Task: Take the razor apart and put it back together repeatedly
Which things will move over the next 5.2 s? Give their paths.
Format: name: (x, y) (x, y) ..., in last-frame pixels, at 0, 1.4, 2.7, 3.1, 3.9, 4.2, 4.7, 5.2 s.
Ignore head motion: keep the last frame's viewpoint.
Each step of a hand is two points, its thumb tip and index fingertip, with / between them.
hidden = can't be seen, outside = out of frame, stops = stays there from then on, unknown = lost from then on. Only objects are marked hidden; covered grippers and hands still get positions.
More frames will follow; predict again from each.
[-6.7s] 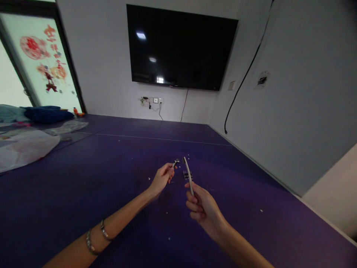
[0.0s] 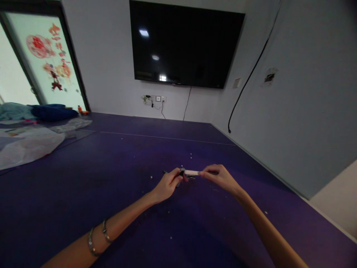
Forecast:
white toothbrush: (199, 173) (202, 169) (193, 172) (197, 168) (196, 171) (185, 177) (181, 182) (181, 183)
left hand: (182, 176)/(187, 179) (182, 174)/(187, 179) (178, 173)/(181, 177) (178, 173)/(182, 177) (178, 170)/(179, 171) (179, 171)/(179, 175) stops
right hand: (201, 172)/(204, 179) (203, 169)/(200, 171) (198, 170)/(194, 171) (200, 170)/(196, 170) (194, 172)/(191, 173) (184, 177)/(184, 184) (181, 182)/(178, 189) (180, 184)/(177, 190)

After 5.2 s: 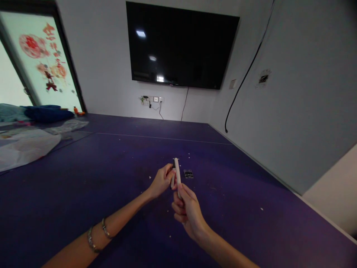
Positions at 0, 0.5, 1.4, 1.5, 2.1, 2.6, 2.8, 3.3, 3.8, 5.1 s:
white toothbrush: (179, 182) (179, 176) (178, 179) (178, 179) (185, 162) (186, 166) stops
right hand: (179, 183)/(175, 189) (178, 181)/(175, 188) (178, 181)/(175, 186) (180, 179)/(176, 183) (186, 161)/(185, 164) (186, 166)/(185, 168) stops

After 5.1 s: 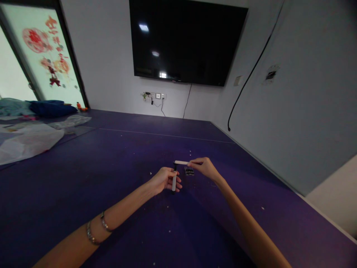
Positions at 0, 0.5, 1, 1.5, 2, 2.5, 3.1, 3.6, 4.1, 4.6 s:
white toothbrush: (189, 164) (189, 162) (198, 155) (183, 185) stops
black and silver razor handle: (175, 178) (176, 181) (172, 167) (171, 167) (170, 168) (172, 170) (172, 171) (171, 171) (174, 175) (177, 174)
razor blade cartridge: (189, 168) (189, 168) (189, 168) (189, 168) (189, 168) (189, 168) (188, 169) (187, 165) (184, 161) (180, 161)
left hand: (177, 174)/(179, 174) (179, 176)/(180, 176) (176, 163)/(177, 162) (175, 163)/(176, 162) (175, 164)/(176, 163) (176, 167)/(177, 166) (177, 168)/(177, 167) (177, 168)/(176, 166) (180, 175)/(176, 171) (183, 178)/(179, 177)
right hand: (189, 164)/(188, 165) (190, 163)/(188, 164) (197, 157)/(197, 164) (181, 176)/(184, 178) (182, 173)/(187, 178) (192, 170)/(189, 169) (191, 171)/(189, 170) (192, 167)/(187, 166) (188, 163)/(185, 161) (184, 164)/(181, 161)

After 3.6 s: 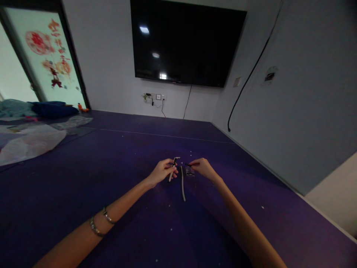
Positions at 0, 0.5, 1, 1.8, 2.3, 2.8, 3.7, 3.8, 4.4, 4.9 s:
black and silver razor handle: (172, 170) (175, 174) (178, 173) (179, 174) (178, 175) (177, 172) (172, 166) (173, 166) (177, 177) (175, 179)
razor blade cartridge: (188, 165) (185, 161) (181, 161) (180, 161) (179, 162) (179, 158) (172, 150) (171, 149) (178, 167) (176, 168)
left hand: (178, 168)/(177, 166) (181, 175)/(177, 170) (184, 178)/(180, 176) (184, 177)/(180, 177) (184, 178)/(180, 180) (184, 174)/(178, 172) (175, 158)/(179, 159) (175, 158)/(178, 161) (168, 154)/(172, 160) (165, 165)/(166, 165)
right hand: (193, 167)/(188, 166) (189, 163)/(186, 161) (185, 163)/(182, 161) (184, 163)/(181, 162) (183, 164)/(181, 163) (184, 161)/(181, 159) (170, 172)/(172, 179) (172, 170)/(175, 179) (175, 179)/(178, 185) (186, 171)/(190, 179)

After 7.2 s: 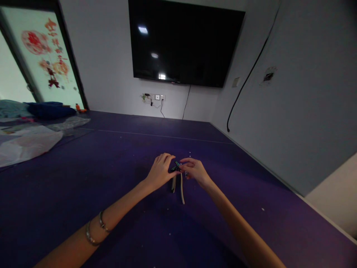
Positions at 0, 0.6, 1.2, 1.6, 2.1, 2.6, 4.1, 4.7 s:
razor blade cartridge: (178, 165) (178, 169) (176, 169) (176, 169) (191, 166) (190, 170) stops
left hand: (179, 171)/(177, 159) (173, 169)/(178, 167) (170, 170)/(173, 171) (171, 170)/(174, 172) (182, 173)/(184, 163) (189, 177)/(190, 168) stops
right hand: (180, 167)/(180, 162) (181, 171)/(180, 166) (183, 169)/(181, 167) (181, 171)/(178, 170) (195, 167)/(193, 165) (194, 170)/(191, 169) (193, 172)/(190, 172) (196, 169)/(194, 169)

